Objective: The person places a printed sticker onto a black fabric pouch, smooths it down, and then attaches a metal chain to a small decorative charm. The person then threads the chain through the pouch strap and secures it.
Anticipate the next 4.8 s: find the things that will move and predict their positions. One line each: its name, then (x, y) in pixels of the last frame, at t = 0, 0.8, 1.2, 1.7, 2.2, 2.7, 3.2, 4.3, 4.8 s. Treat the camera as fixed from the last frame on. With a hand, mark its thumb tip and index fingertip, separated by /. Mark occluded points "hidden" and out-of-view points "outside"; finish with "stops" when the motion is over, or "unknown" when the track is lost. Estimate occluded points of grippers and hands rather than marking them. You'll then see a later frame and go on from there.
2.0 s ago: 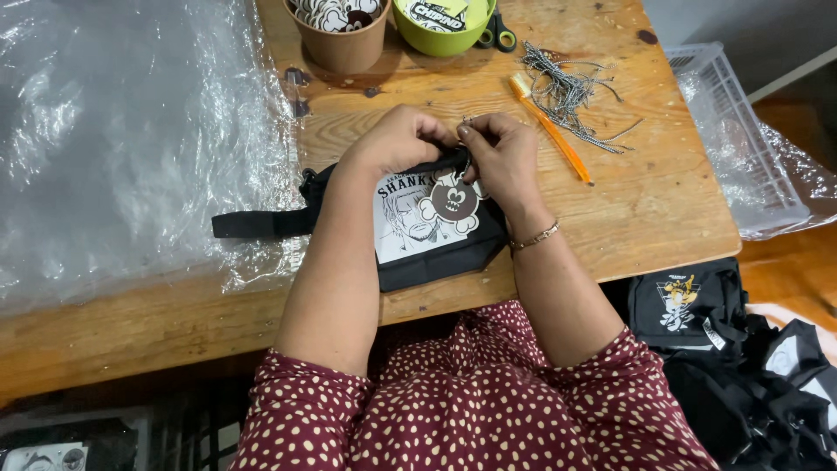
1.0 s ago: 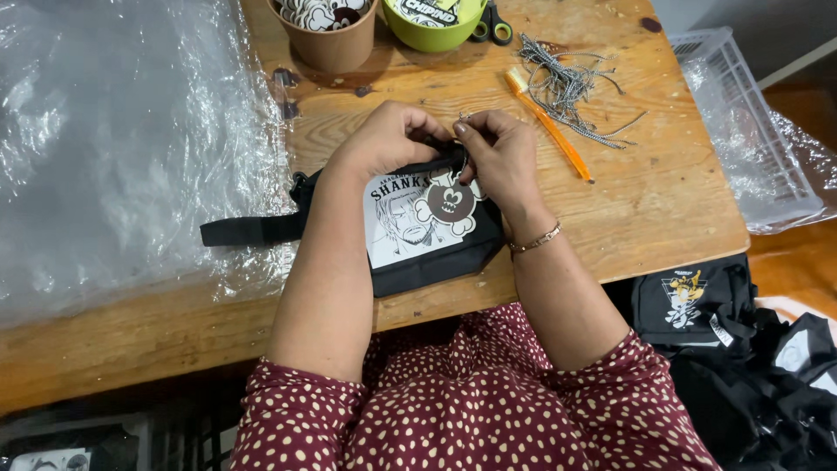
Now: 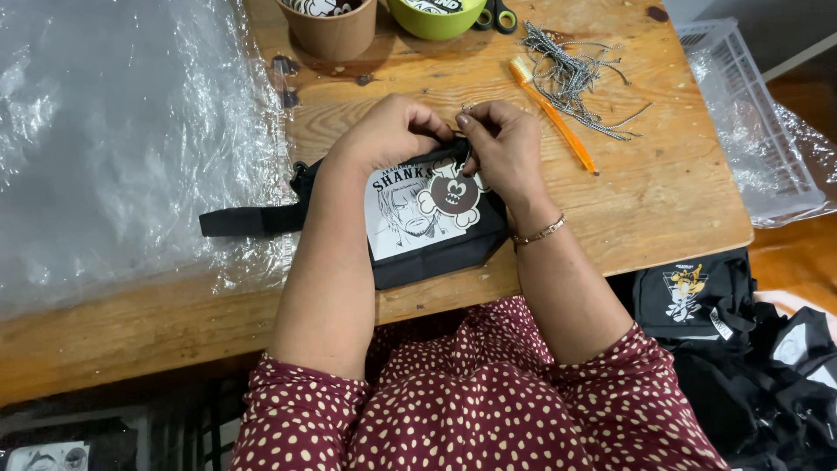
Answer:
left hand: (439, 148)/(450, 140) (430, 138)/(434, 148) (449, 119)/(439, 123) (451, 121)/(447, 129) (452, 128)/(450, 127) (454, 125)/(426, 136) (442, 145)/(452, 137) (444, 136)/(457, 137) (440, 130)/(449, 136)
right hand: (465, 117)/(464, 117) (461, 117)/(460, 117) (463, 115)/(465, 120) (463, 115)/(463, 121) (464, 119)/(458, 114) (461, 119)/(464, 121) (465, 118)/(461, 117) (454, 128)/(463, 133) (454, 128)/(465, 137)

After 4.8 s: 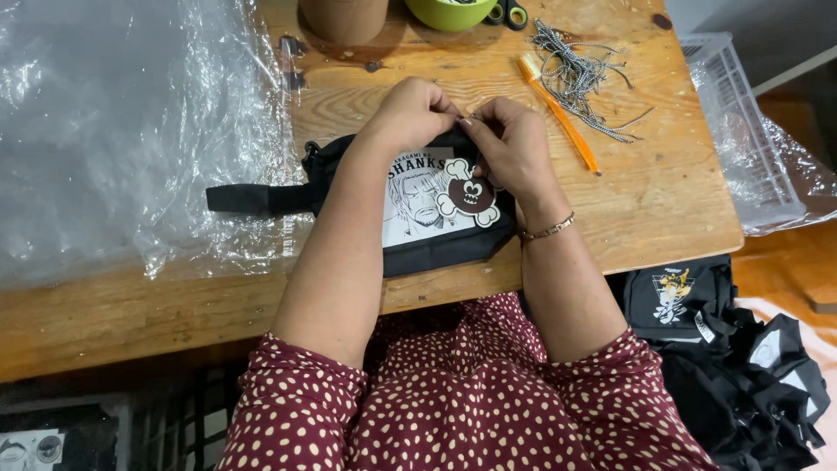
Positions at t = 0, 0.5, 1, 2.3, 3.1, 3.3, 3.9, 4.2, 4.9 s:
left hand: (447, 122)/(457, 129) (452, 124)/(452, 132) (449, 121)/(446, 132) (451, 119)/(423, 114) (451, 124)/(444, 131) (453, 127)/(444, 133) (448, 132)/(435, 133) (447, 129)/(433, 133) (440, 128)/(429, 130)
right hand: (463, 120)/(474, 131) (460, 123)/(474, 135) (465, 125)/(468, 132) (458, 126)/(461, 128) (459, 124)/(461, 124) (459, 127)/(459, 127) (463, 128)/(460, 126) (461, 129)/(461, 130) (466, 137)/(469, 139)

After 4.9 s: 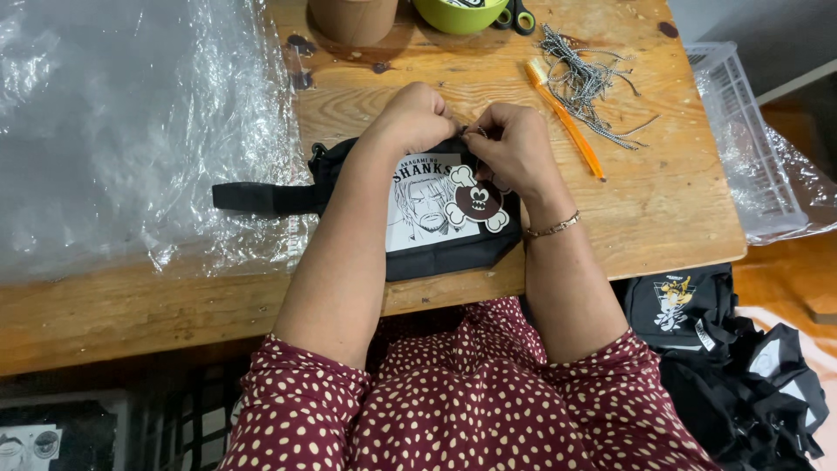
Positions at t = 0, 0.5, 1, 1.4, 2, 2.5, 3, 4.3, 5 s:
left hand: (446, 131)/(435, 132) (455, 132)/(438, 133) (451, 132)/(439, 133) (451, 137)/(437, 132) (451, 137)/(437, 133) (451, 130)/(425, 119) (456, 134)/(440, 134) (457, 135)/(448, 142) (456, 133)/(446, 141)
right hand: (473, 140)/(475, 142) (469, 137)/(471, 139) (467, 131)/(466, 134) (473, 136)/(467, 138) (470, 134)/(472, 140) (465, 135)/(467, 136) (468, 138)/(466, 134) (471, 136)/(467, 130) (471, 122)/(470, 121)

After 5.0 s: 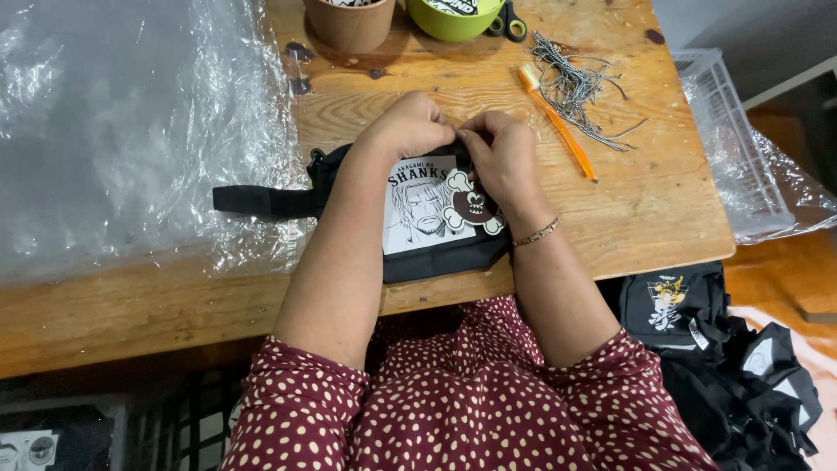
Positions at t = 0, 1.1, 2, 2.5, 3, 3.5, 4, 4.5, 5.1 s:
right hand: (466, 125)/(466, 124) (463, 137)/(460, 134) stops

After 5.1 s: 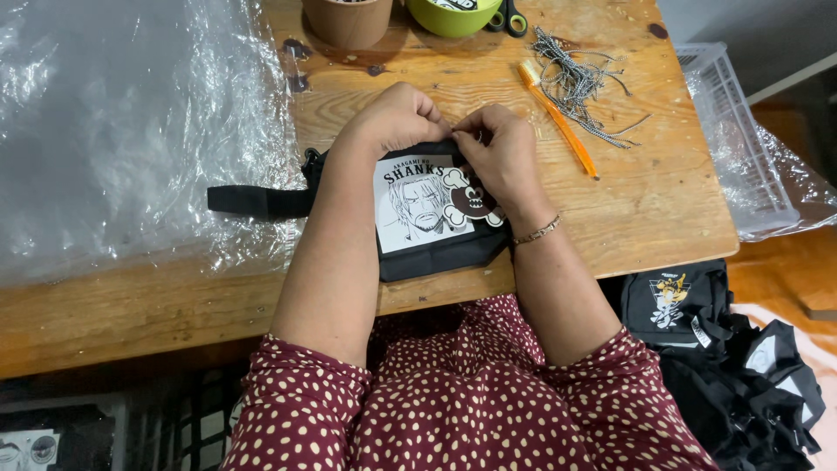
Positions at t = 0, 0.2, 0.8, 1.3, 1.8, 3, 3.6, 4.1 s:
left hand: (449, 135)/(441, 140) (451, 135)/(439, 139) (448, 125)/(443, 144) (443, 128)/(438, 144) (445, 132)/(439, 141) (440, 134)/(426, 129) (441, 138)/(434, 138) (440, 135)/(434, 137)

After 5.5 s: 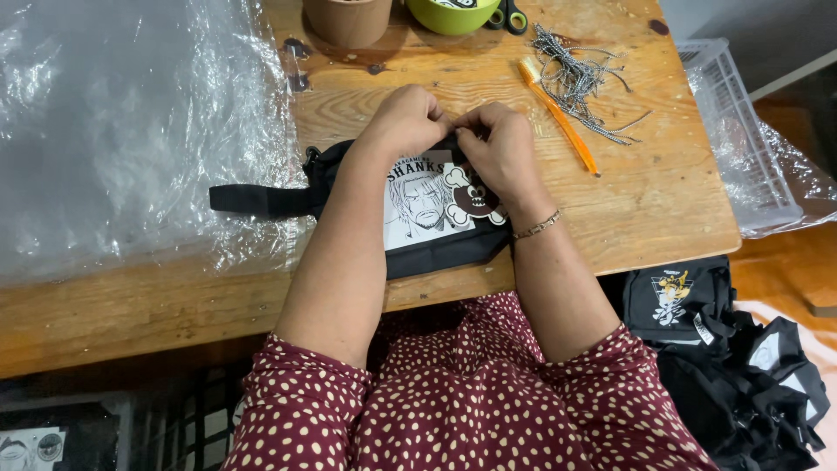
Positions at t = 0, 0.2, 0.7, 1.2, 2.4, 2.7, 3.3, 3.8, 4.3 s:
left hand: (441, 127)/(426, 137) (444, 127)/(429, 135) (443, 128)/(423, 129) (431, 128)/(426, 136) (450, 128)/(445, 137) (450, 129)/(448, 138) (446, 122)/(444, 133) (436, 109)/(438, 123) (443, 101)/(439, 119)
right hand: (464, 134)/(457, 126) (463, 133)/(456, 127) (464, 132)/(459, 130) (463, 132)/(461, 130) (458, 131)/(457, 124) (457, 132)/(458, 123) (457, 129)/(459, 122) (470, 133)/(460, 121) (473, 129)/(469, 113)

